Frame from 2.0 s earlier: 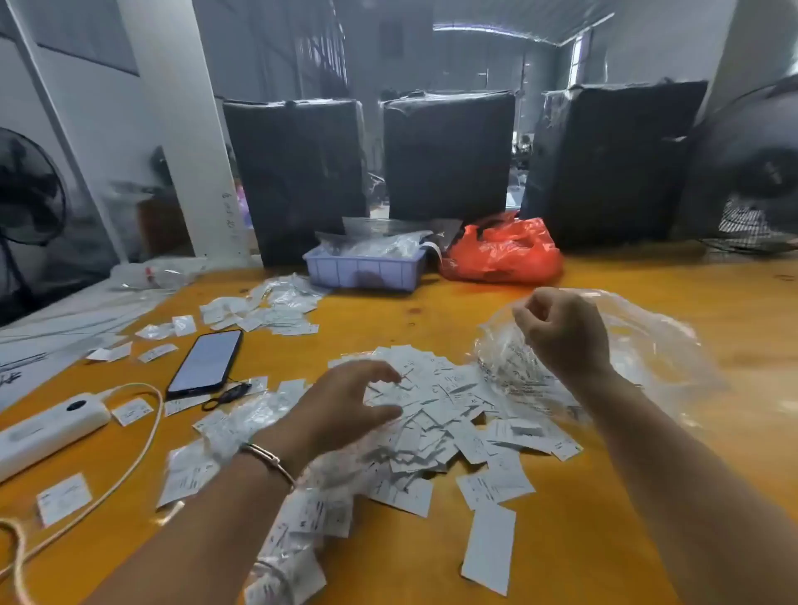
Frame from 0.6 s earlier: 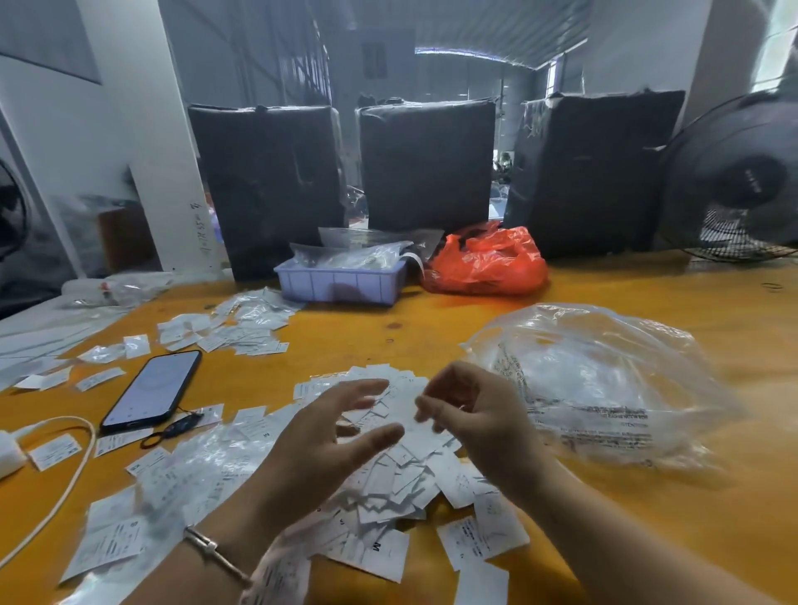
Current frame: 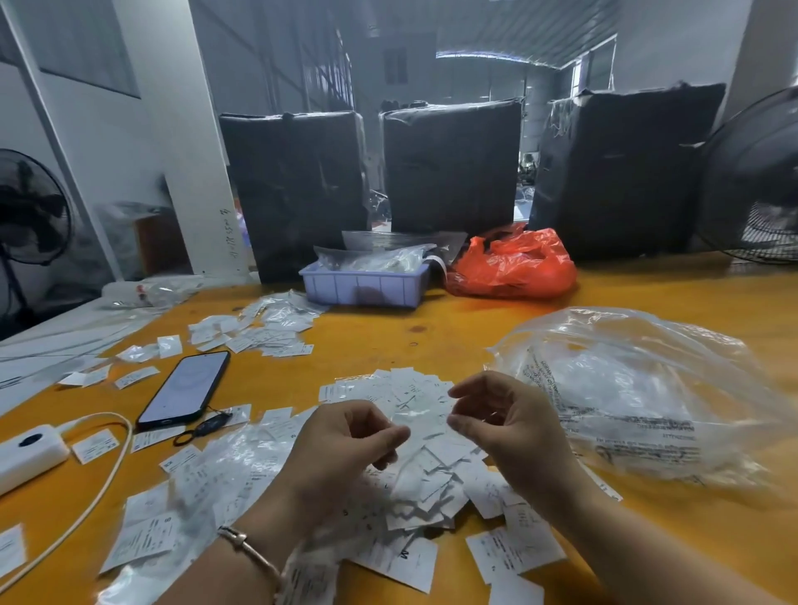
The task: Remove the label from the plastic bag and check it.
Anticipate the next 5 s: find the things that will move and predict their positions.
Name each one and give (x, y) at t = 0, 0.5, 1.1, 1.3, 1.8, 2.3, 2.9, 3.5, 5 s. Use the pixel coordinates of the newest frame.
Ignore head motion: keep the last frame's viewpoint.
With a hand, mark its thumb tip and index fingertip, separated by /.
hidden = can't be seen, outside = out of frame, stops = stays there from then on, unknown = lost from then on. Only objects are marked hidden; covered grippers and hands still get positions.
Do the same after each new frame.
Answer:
small clear plastic sleeve: (421, 412) (403, 423) (406, 419) (405, 418) (409, 415) (408, 410) (406, 409) (412, 416) (412, 419)
white printed size label: hidden hidden hidden hidden hidden (480, 410) (480, 408) (464, 371) (446, 377)
left hand: (405, 430)/(393, 445) (382, 417)/(376, 424) (397, 426)/(395, 437) (398, 427)/(396, 438) (401, 427)/(399, 437) (397, 422)/(400, 434) (408, 428)/(398, 414) (413, 438)/(409, 411) (413, 446)/(408, 416)
right hand: (450, 417)/(451, 397) (428, 469)/(434, 433) (438, 449)/(431, 434) (433, 449)/(439, 390) (450, 424)/(467, 363) (455, 399)/(450, 394) (470, 417)/(453, 409) (459, 383)/(474, 313) (449, 378)/(453, 334)

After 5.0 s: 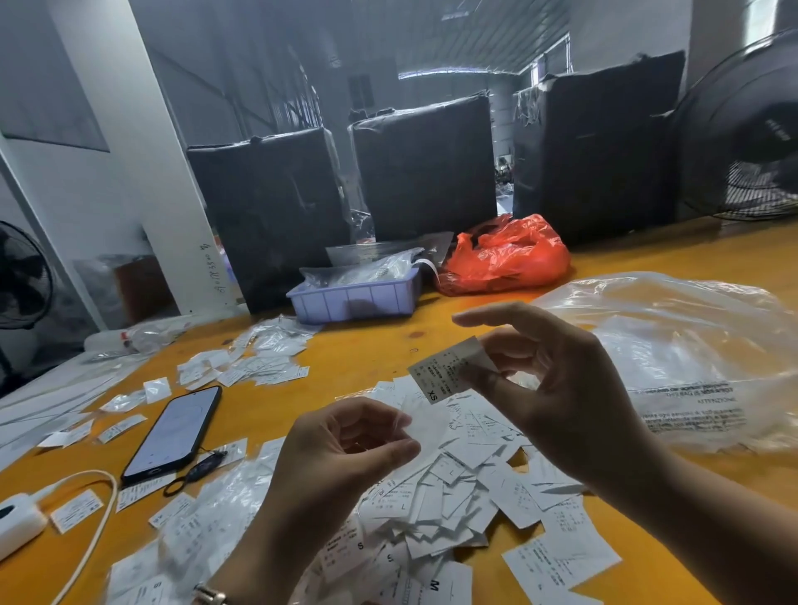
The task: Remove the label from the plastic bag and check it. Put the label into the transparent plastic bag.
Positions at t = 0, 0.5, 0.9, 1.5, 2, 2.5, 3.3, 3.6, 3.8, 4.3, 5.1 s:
small clear plastic sleeve: (420, 424) (420, 438) (430, 448) (413, 465) (359, 466) (251, 543) hidden hidden hidden hidden hidden
white printed size label: (451, 369) (450, 406) (438, 435) (413, 465) (357, 466) (248, 544) hidden hidden hidden hidden hidden
small clear plastic sleeve: hidden hidden hidden hidden hidden hidden hidden (514, 369) (438, 419) (426, 440) (403, 422)
left hand: (426, 455)/(416, 421) (424, 454)/(418, 425) (434, 453)/(434, 444) (426, 441)/(433, 435) (365, 434)/(375, 434) (281, 515)/(282, 513) (386, 436)/(388, 446) (408, 424)/(402, 432) (429, 409)/(430, 412) (416, 432)/(418, 441) (399, 430)/(395, 444)
right hand: (455, 371)/(452, 319) (465, 390)/(439, 374) (446, 414)/(427, 399) (426, 424)/(423, 421) (539, 344)/(533, 360) (594, 358)/(592, 363) (573, 340)/(575, 347) (528, 340)/(519, 345) (455, 396)/(454, 400) (442, 414)/(441, 411) (630, 360)/(608, 338)

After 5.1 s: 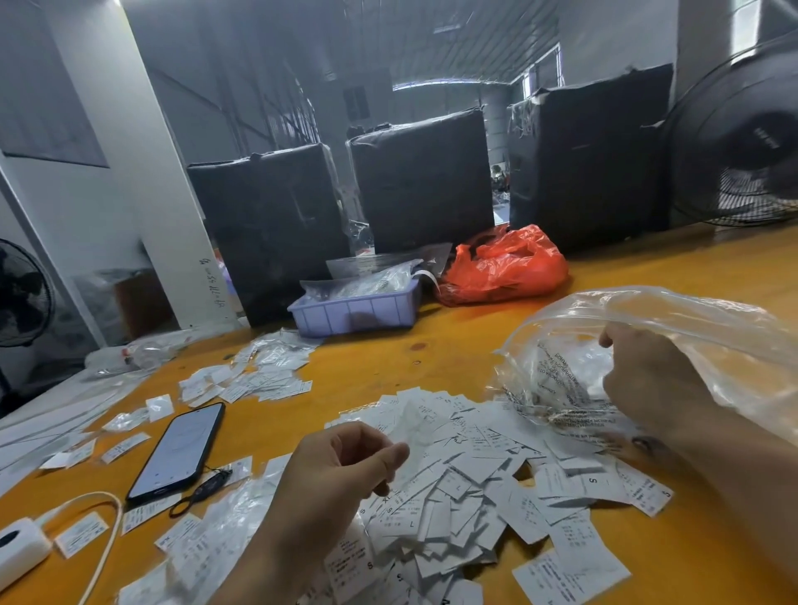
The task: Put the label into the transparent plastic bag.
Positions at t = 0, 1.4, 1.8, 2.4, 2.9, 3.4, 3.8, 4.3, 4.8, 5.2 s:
small clear plastic sleeve: (409, 439) (403, 445) (418, 455) (423, 460) (430, 462) (432, 468) (438, 475) (409, 483) (327, 496) hidden
white printed size label: (479, 464) (480, 467) (459, 414) (455, 388) (442, 419) (446, 439) (441, 469) (410, 487) (327, 500) hidden
left hand: (406, 447)/(402, 462) (406, 468)/(404, 450) (415, 455)/(421, 460) (437, 481)/(426, 458) (437, 484)/(427, 463) (438, 480)/(428, 461) (437, 478)/(439, 474) (411, 455)/(420, 447) (327, 450)/(355, 454) (344, 456)/(364, 450)
right hand: (631, 371)/(608, 349) (473, 452)/(474, 457) (479, 406)/(483, 389) (468, 398)/(469, 366) (453, 412)/(455, 409) (462, 418)/(459, 429) (449, 453)/(437, 436) (489, 401)/(468, 406) (605, 376)/(600, 365) (619, 369)/(610, 382)

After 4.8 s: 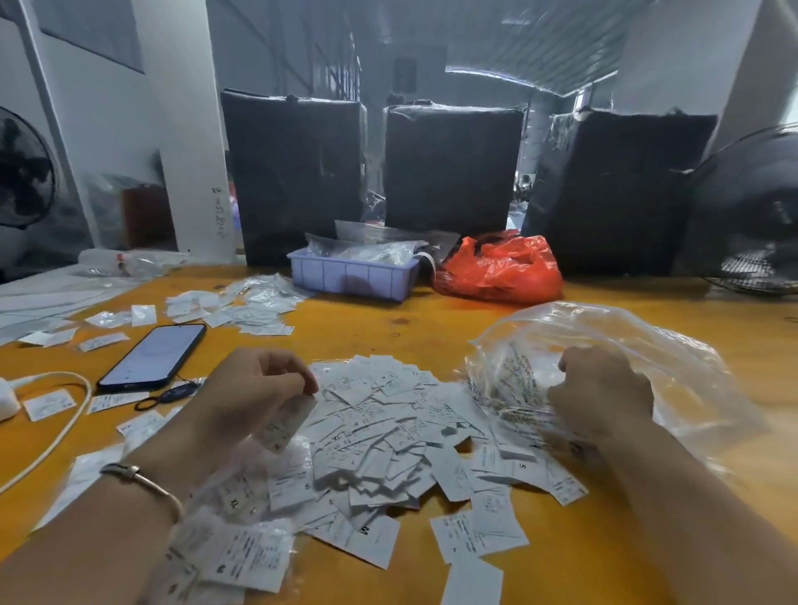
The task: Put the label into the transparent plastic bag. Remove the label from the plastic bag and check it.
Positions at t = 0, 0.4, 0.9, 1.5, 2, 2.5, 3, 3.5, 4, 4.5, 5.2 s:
small clear plastic sleeve: hidden hidden (471, 364) (381, 396) (381, 399) (383, 401) (390, 410) (393, 413) (388, 403) (394, 412) (382, 427)
white printed size label: (449, 473) (449, 473) (449, 473) (449, 473) (460, 463) (443, 376) (435, 360) (413, 360) (413, 374) (408, 399) (382, 424)
left hand: (295, 383)/(319, 391) (309, 392)/(328, 391) (361, 401)/(366, 389) (375, 399)/(366, 407) (375, 409)/(366, 416) (371, 406)/(375, 408) (387, 424)/(378, 420) (389, 431)/(382, 421) (389, 418)/(381, 415) (393, 419)/(390, 420) (390, 417)/(385, 423)
right hand: (562, 384)/(561, 373) (576, 381)/(565, 391) (470, 347)/(471, 360) (427, 463)/(459, 437) (434, 450)/(454, 450) (453, 357)/(447, 364) (445, 360)/(452, 342) (426, 362)/(433, 337) (426, 374)/(429, 358) (425, 392)/(424, 378) (398, 399)/(387, 386)

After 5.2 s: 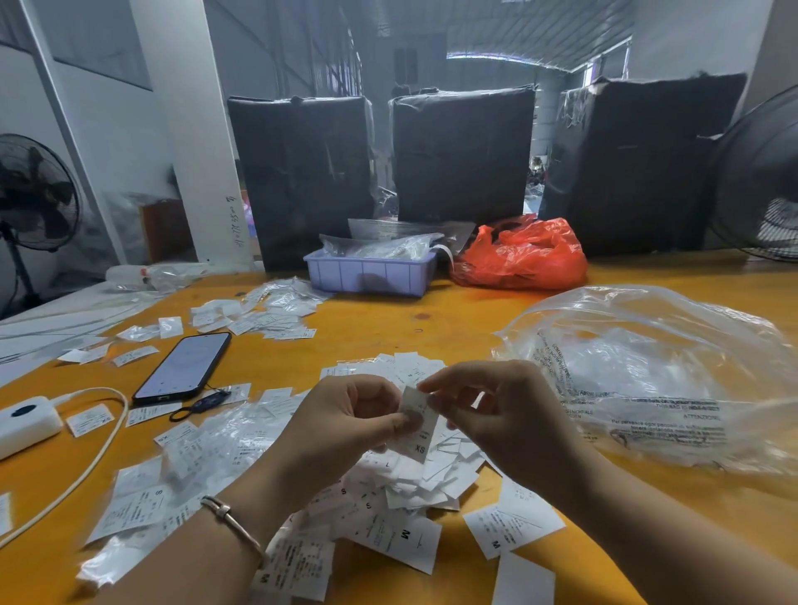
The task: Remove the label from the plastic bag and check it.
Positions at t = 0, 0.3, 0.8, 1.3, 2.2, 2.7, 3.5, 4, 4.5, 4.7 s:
small clear plastic sleeve: (415, 427) (405, 434) (341, 407) hidden hidden hidden hidden hidden hidden hidden
white printed size label: (415, 424) (405, 434) (341, 407) hidden hidden hidden hidden hidden hidden hidden
small clear plastic sleeve: hidden hidden hidden hidden (502, 357) (421, 381) (390, 376) (399, 377) (403, 382) (392, 374)
left hand: (423, 417)/(418, 422) (418, 415)/(415, 417) (352, 384)/(359, 382) (308, 408)/(317, 398) (409, 447)/(400, 426) (435, 415)/(429, 360) (381, 376)/(373, 373) (395, 388)/(395, 387) (403, 402)/(391, 387) (391, 380)/(394, 374)
right hand: (430, 398)/(417, 385) (421, 416)/(415, 395) (507, 352)/(502, 359) (582, 379)/(604, 375) (509, 347)/(505, 350) (426, 401)/(428, 399) (441, 443)/(431, 413) (421, 421)/(420, 419) (414, 443)/(409, 414) (418, 437)/(411, 426)

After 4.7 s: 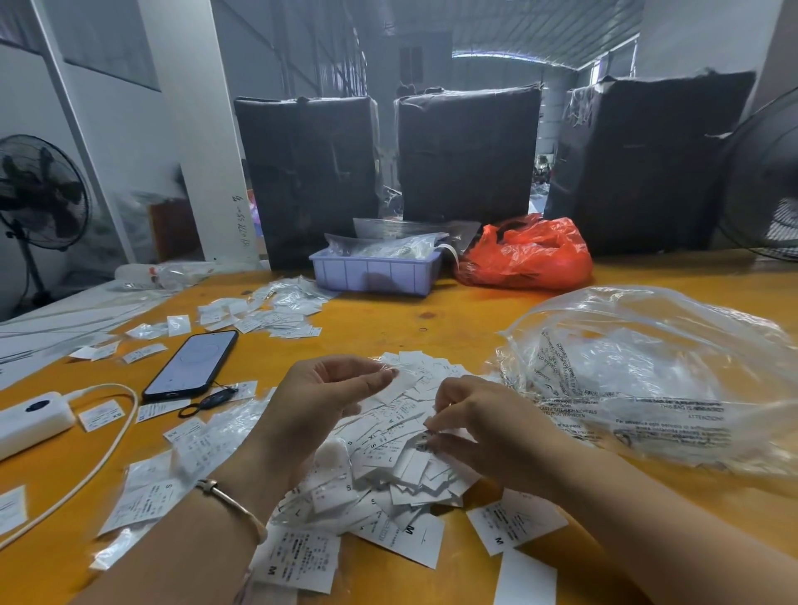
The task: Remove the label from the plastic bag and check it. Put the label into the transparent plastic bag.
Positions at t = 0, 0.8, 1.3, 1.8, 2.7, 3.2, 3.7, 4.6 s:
small clear plastic sleeve: (397, 372) (403, 387) (413, 404) (427, 394) (428, 392) (427, 390) (427, 393) (425, 397)
white printed size label: hidden hidden (459, 384) (467, 337) (469, 342) (478, 336) (449, 390) (444, 359)
left hand: (396, 378)/(399, 372) (403, 404)/(392, 396) (405, 407)/(401, 408) (429, 411)/(413, 397) (424, 407)/(425, 393) (426, 408)/(421, 386) (429, 408)/(419, 394) (424, 410)/(425, 393)
right hand: (422, 435)/(415, 423) (439, 413)/(429, 419) (479, 378)/(455, 376) (459, 351)/(476, 282) (459, 350)/(480, 264) (475, 343)/(471, 278) (430, 387)/(427, 394) (444, 358)/(453, 294)

